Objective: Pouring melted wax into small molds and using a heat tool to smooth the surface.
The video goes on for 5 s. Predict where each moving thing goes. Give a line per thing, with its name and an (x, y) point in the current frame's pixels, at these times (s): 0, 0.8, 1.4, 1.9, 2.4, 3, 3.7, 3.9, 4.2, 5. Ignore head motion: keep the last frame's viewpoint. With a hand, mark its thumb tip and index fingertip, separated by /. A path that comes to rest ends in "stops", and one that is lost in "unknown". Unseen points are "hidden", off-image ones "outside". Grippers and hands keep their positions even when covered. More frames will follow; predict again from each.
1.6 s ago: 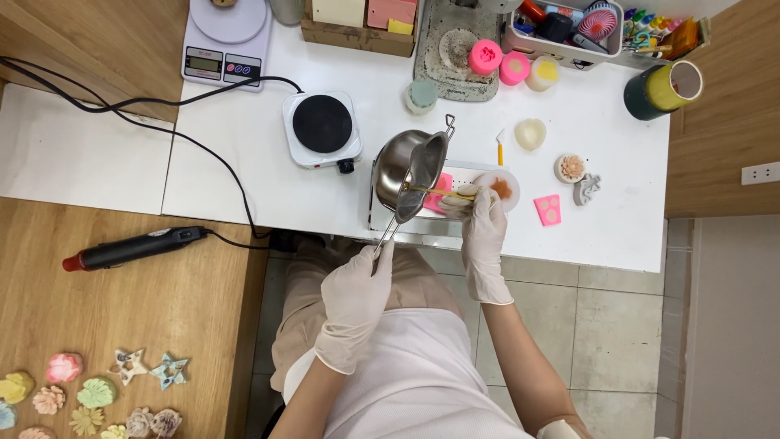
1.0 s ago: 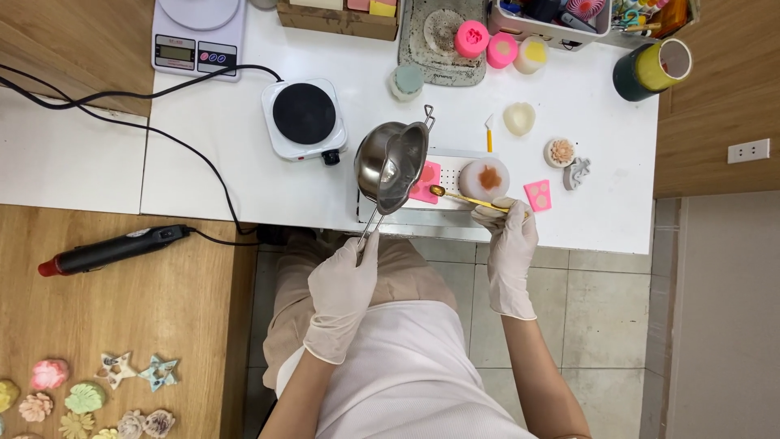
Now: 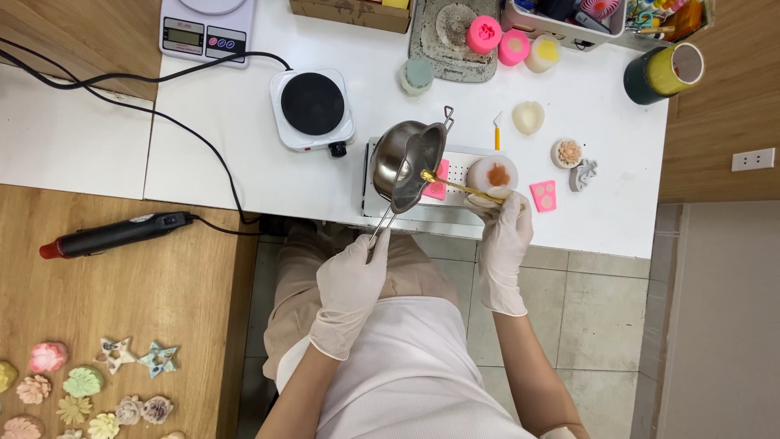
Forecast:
steel melting pot with wire handle: (408, 165) (409, 161) (384, 150) (374, 151) (322, 126) (286, 85) stops
small gold spoon: (461, 187) (442, 182) (480, 195) (476, 193) (349, 152) (296, 95) stops
black heat gun with red nozzle: (117, 234) (117, 234) (117, 234) (117, 234) (117, 234) (117, 234) (126, 219) (188, 247) (219, 231) (383, 130)
left hand: (386, 237)/(372, 248) (387, 238)/(373, 247) (369, 227)/(356, 239) (367, 225)/(358, 235) (335, 184)/(342, 204) (311, 168)/(321, 171) (121, 201)/(120, 209) (187, 224)/(163, 227) (207, 215)/(198, 243) (396, 183)/(361, 116)
right hand: (517, 196)/(499, 194) (496, 184)/(474, 184) (518, 203)/(504, 201) (512, 205)/(500, 200) (382, 167)/(376, 154) (373, 201)/(366, 183) (280, 252)/(279, 219) (232, 282)/(242, 205) (256, 276)/(238, 224) (405, 191)/(377, 187)

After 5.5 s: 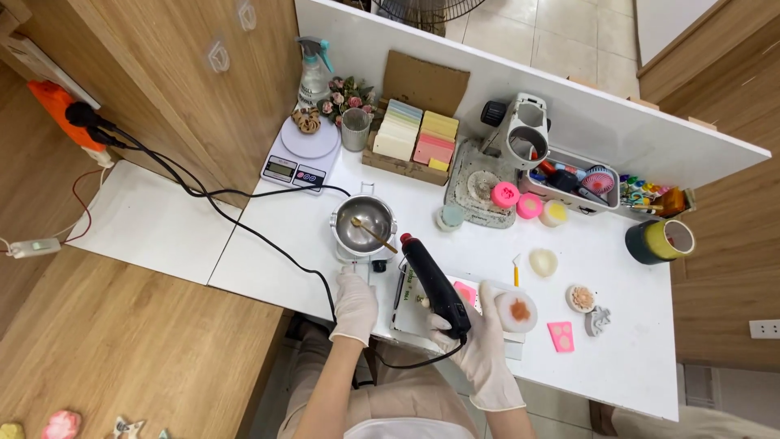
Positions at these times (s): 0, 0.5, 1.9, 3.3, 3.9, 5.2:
steel melting pot with wire handle: (363, 226) (370, 216) stops
left hand: (367, 278)/(349, 277) (330, 263)/(329, 254) (336, 267)/(329, 225) (326, 268)/(330, 222) (327, 278)/(330, 224) (347, 252)/(328, 225)
right hand: (477, 285)/(433, 287) (446, 304)/(430, 292) (449, 299)/(432, 301) (453, 300)/(431, 312) (452, 302)/(432, 316) (443, 301)/(425, 312)

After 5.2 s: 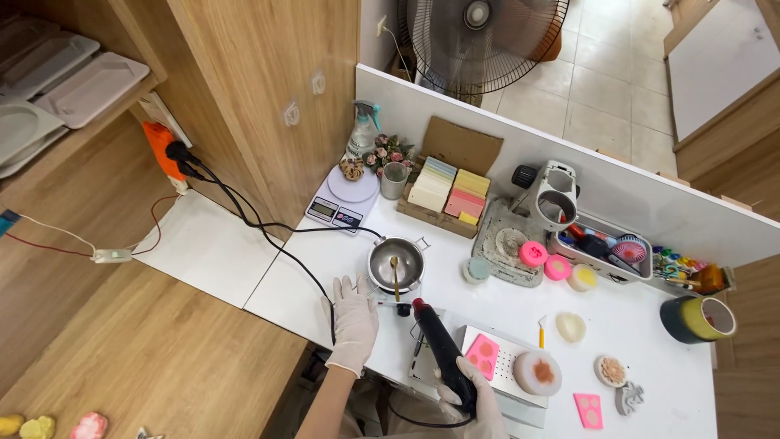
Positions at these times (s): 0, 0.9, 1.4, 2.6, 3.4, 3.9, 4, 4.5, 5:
left hand: (374, 302)/(359, 275) (366, 305)/(364, 276) (360, 314)/(366, 277) stops
right hand: (463, 361)/(445, 370) (469, 363)/(448, 377) (470, 365)/(450, 382) (473, 362)/(457, 366) (474, 361)/(458, 360) (472, 362)/(457, 363) (472, 362)/(457, 364) (472, 361)/(454, 364) (470, 362)/(453, 357)

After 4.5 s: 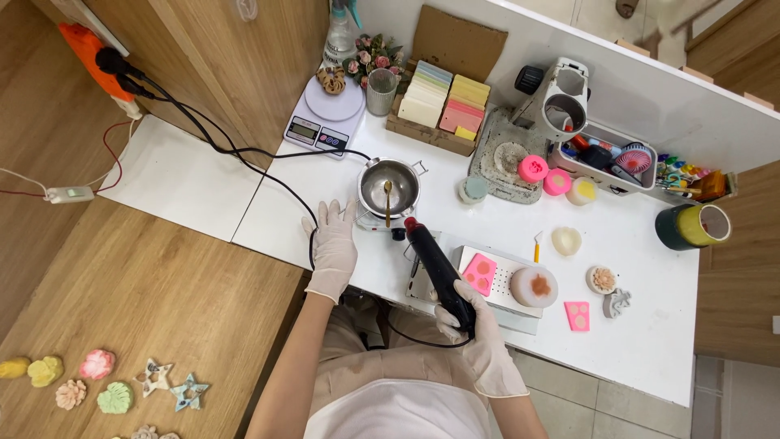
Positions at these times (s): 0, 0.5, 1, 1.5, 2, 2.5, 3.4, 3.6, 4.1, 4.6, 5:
steel melting pot with wire handle: (389, 190) (389, 190) (389, 190) (389, 190) (389, 190) (389, 190) (392, 194) (392, 193) (387, 195) (376, 199) (376, 199)
black heat gun with red nozzle: (440, 274) (440, 275) (438, 278) (446, 278) (446, 277) (445, 273) (456, 262) (456, 259) (455, 256) (448, 237) (443, 227)
left hand: (342, 237)/(350, 200) (340, 238)/(353, 199) (337, 239)/(355, 195) (336, 241)/(353, 200) (336, 240)/(354, 199) (336, 240)/(355, 200) (345, 242)/(357, 205) (355, 248)/(360, 210) (371, 253)/(365, 217) (389, 258)/(372, 221) (403, 258)/(389, 244)
right hand: (460, 282)/(442, 286) (458, 284)/(441, 279) (457, 290)/(439, 275) (462, 287)/(445, 294) (462, 285)/(445, 288) (463, 280)/(445, 286) (475, 265)/(456, 270) (477, 263)/(457, 269) (480, 258)/(456, 276) (467, 241)/(447, 247) (459, 230)/(443, 227)

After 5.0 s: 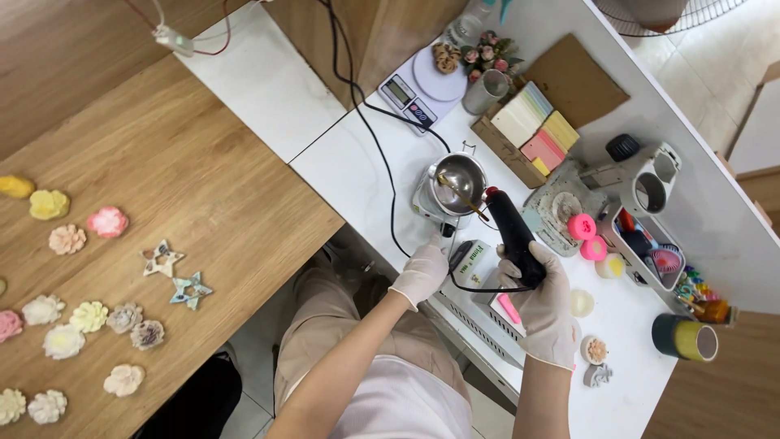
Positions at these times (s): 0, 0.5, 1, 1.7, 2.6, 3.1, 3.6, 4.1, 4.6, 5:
black heat gun with red nozzle: (516, 237) (508, 221) (505, 216) (483, 204) (483, 205) (483, 208) (487, 207) (489, 211) stops
left hand: (444, 249)/(433, 231) (447, 249)/(440, 248) (447, 252)/(440, 255) (429, 254)/(432, 248) (405, 243)/(402, 244) (402, 238)/(397, 242) (396, 235)/(391, 235) (390, 228)/(383, 226) (392, 226)/(384, 225) (395, 230)/(383, 216)
right hand: (535, 246)/(511, 237) (528, 226)/(507, 219) (524, 222)/(504, 217) (509, 207)/(486, 206) (505, 210)/(485, 206) (507, 211)/(487, 209) (506, 213)/(485, 208) (509, 215)/(488, 213) stops

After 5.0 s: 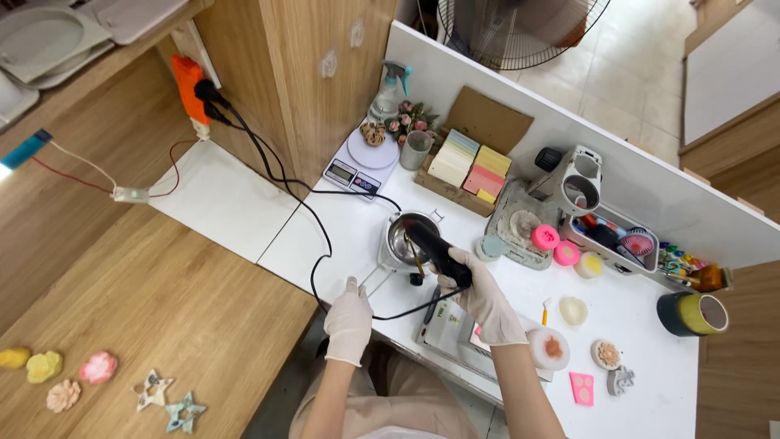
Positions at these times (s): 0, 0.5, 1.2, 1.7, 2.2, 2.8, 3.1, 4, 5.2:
steel melting pot with wire handle: (412, 239) (405, 232) (395, 225) (400, 242) (390, 244) (391, 254) stops
black heat gun with red nozzle: (438, 252) (443, 256) (445, 270) (454, 282) (463, 292) (444, 288) stops
left hand: (363, 287)/(351, 276) (362, 295)/(353, 277) (344, 283)/(339, 270) (332, 267)/(328, 274) (313, 254)/(323, 256) (315, 237)/(324, 243) (320, 230)/(328, 237) (319, 229)/(327, 237) (344, 204)/(348, 206)
right hand: (454, 249)/(439, 255) (462, 249)/(451, 236) (462, 272)/(451, 248) (476, 285)/(452, 258) (485, 294)/(460, 265) (466, 291)/(446, 263) (460, 289)/(442, 262) (464, 283)/(449, 255) (476, 279)/(447, 260)

